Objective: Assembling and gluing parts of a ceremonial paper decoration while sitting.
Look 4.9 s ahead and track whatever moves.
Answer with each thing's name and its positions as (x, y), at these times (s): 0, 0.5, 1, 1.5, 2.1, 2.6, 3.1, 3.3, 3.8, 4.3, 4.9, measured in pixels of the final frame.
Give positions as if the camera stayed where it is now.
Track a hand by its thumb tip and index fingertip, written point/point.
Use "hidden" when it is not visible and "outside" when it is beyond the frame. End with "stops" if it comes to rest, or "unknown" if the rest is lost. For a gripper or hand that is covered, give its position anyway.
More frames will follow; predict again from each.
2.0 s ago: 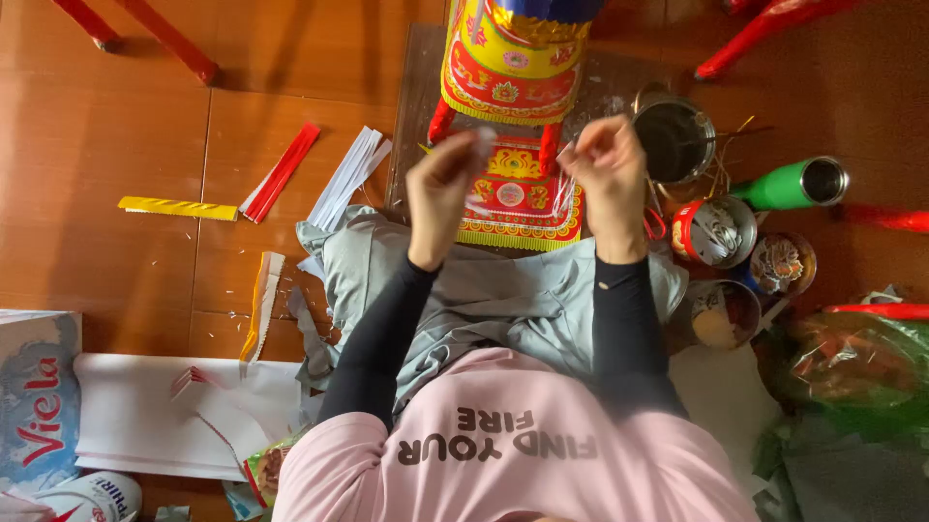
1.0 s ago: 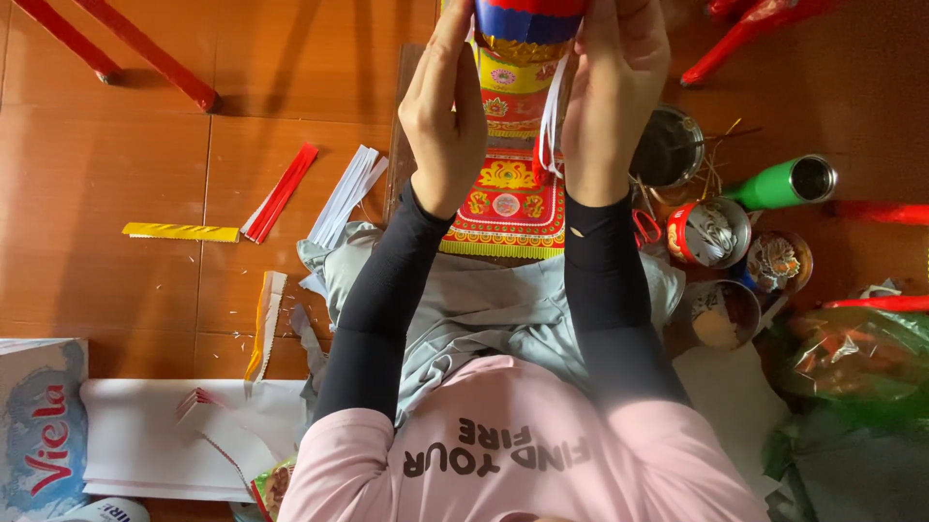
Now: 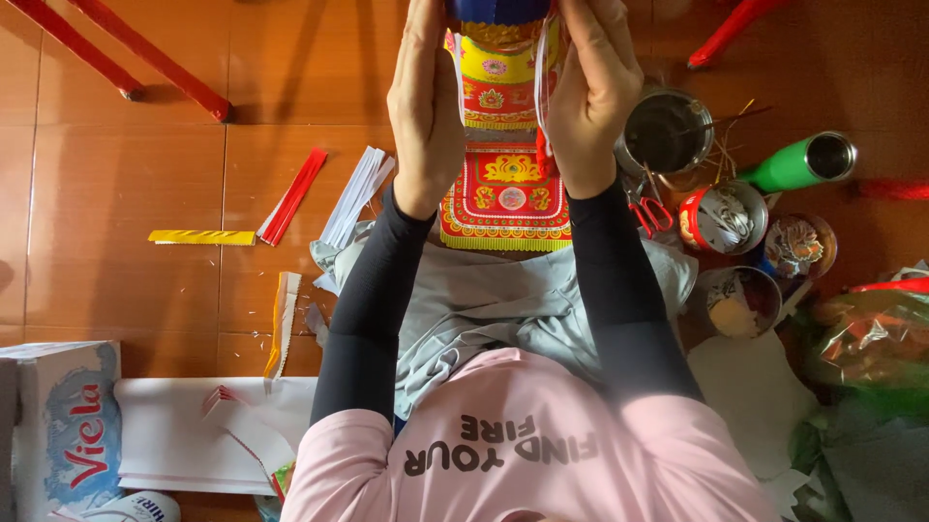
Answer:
small white paper flower cutout: hidden hidden hidden hidden hidden (719, 209) (709, 208) (725, 190) (552, 207) (457, 219) (469, 227)
left hand: (438, 52)/outside (435, 55)/(414, 8) (479, 180)/(454, 136) (468, 272)/(469, 270) (473, 286)/(472, 281) (477, 286)/(475, 281) (478, 287)/(475, 283) (482, 278)/(481, 275) (550, 210)/(551, 205) (454, 216)/(453, 212) (465, 223)/(468, 222)
right hand: (582, 31)/outside (579, 44)/(564, 5) (515, 196)/(500, 174) (701, 269)/(705, 268) (715, 223)/(716, 212) (723, 209)/(725, 209) (705, 210)/(712, 206) (714, 211)/(727, 191) (566, 234)/(559, 213) (625, 159)/(622, 155) (632, 124)/(634, 129)

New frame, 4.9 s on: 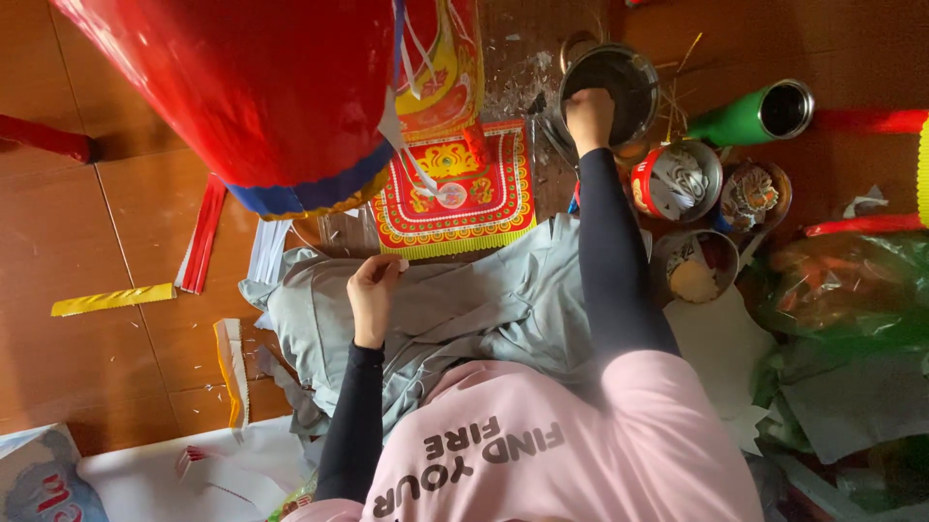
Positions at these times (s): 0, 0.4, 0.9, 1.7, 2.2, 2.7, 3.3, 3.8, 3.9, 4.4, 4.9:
small white paper flower cutout: (401, 264) (416, 258) (467, 207) (452, 213) (371, 211) hidden hidden hidden hidden hidden hidden
small white paper flower cutout: (536, 173) (518, 182) (490, 194) (481, 208) (481, 200) hidden hidden hidden hidden hidden hidden
left hand: (395, 262)/(399, 258) (408, 257)/(412, 254) (459, 211)/(460, 199) (441, 223)/(444, 208) (365, 222)/(362, 203) (241, 91)/(187, 47) (286, 123)/(217, 63) (283, 141)/(238, 87) (285, 143)/(248, 97) (371, 227)/(368, 208) (376, 251)/(380, 241)
right hand: (570, 99)/(573, 104) (572, 108)/(567, 107) (501, 204)/(488, 189) (484, 221)/(476, 214) (496, 215)/(482, 206) (438, 145)/(416, 78) (443, 115)/(399, 57) (428, 80)/(441, 59) (425, 86)/(447, 64) (539, 224)/(537, 213) (605, 253)/(583, 233)

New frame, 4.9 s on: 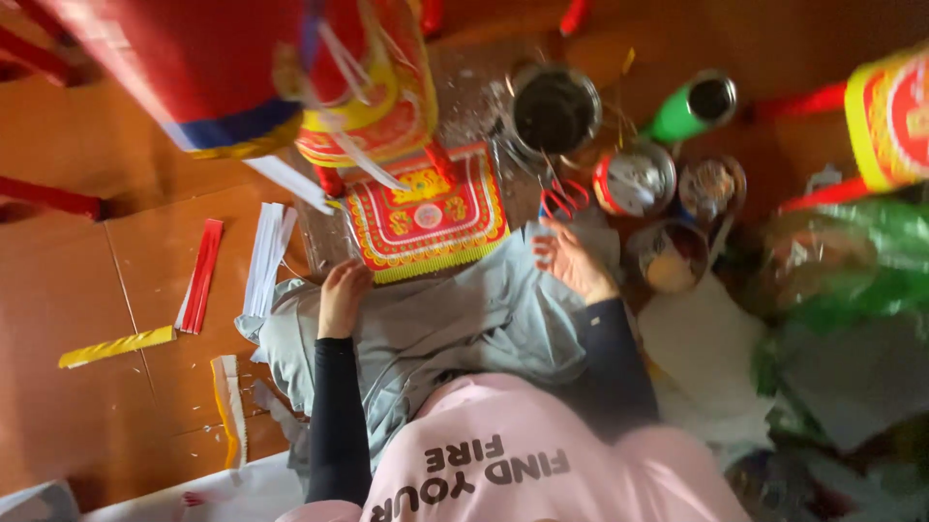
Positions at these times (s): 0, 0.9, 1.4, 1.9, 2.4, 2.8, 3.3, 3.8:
left hand: (350, 267)/(353, 258) (366, 263)/(371, 256) (368, 262)/(372, 255) (291, 402)/(354, 344) (351, 305)/(386, 274) (359, 285)/(379, 268) stops
right hand: (562, 234)/(540, 220) (559, 227)/(539, 218) (558, 228)/(539, 223) (549, 233)/(541, 221) (557, 226)/(544, 219) (556, 226)/(543, 213) (600, 267)/(583, 253) (572, 231)/(555, 220)

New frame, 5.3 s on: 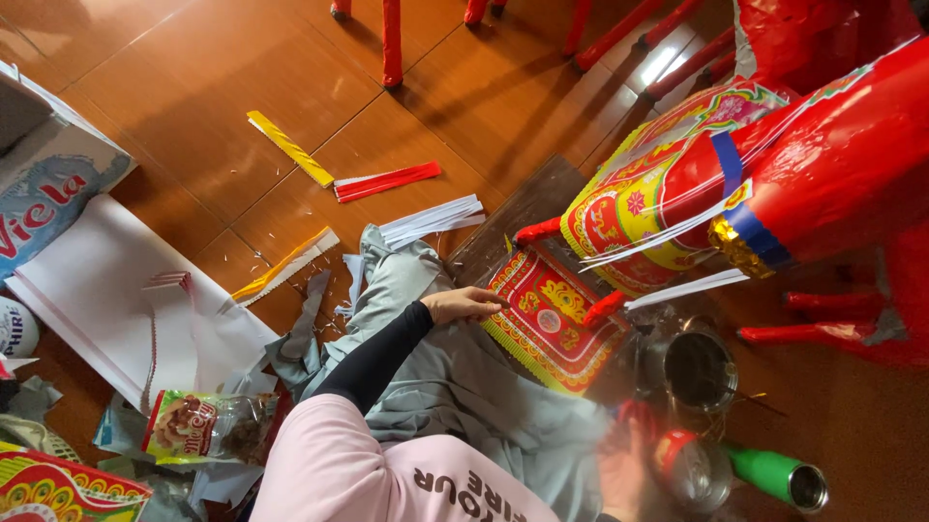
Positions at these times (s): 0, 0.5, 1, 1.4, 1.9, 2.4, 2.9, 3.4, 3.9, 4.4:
left hand: (500, 308)/(509, 308) (499, 309)/(509, 309) (500, 308)/(510, 308) (501, 307)/(510, 307) (486, 254)/(505, 251) (462, 118)/(475, 108) (481, 267)/(492, 268) (473, 266)/(486, 262) stops

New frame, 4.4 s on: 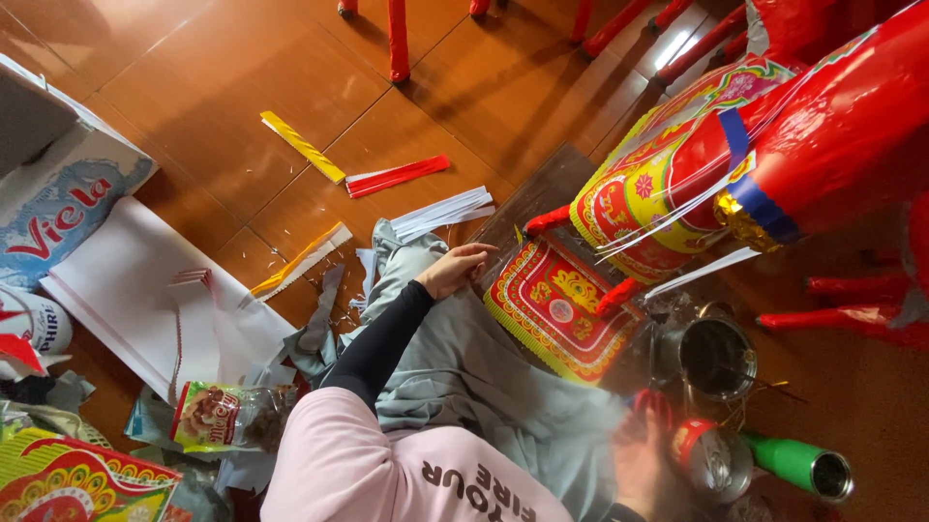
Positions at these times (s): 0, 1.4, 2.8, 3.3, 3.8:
left hand: (485, 255)/(497, 249) (516, 330)/(518, 339) (464, 298)/(486, 294) (469, 302)/(491, 298) (484, 296)/(505, 291)
right hand: (655, 419)/(647, 402) outside (692, 481)/(693, 485) unknown

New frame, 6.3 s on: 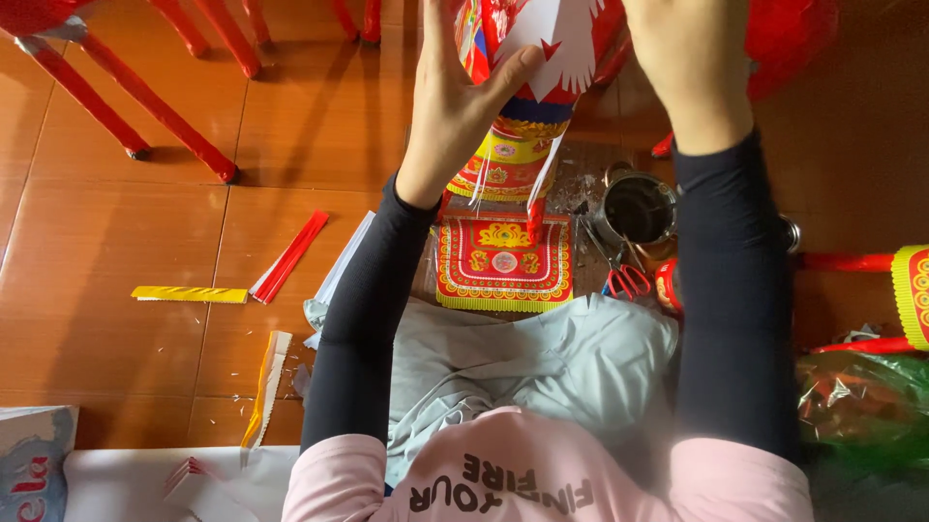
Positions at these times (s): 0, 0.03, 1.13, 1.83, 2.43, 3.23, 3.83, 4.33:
left hand: (535, 52)/outside (533, 52)/outside (500, 53)/outside (471, 129)/(479, 72) (425, 211)/(425, 189) (446, 329)/(446, 323) stops

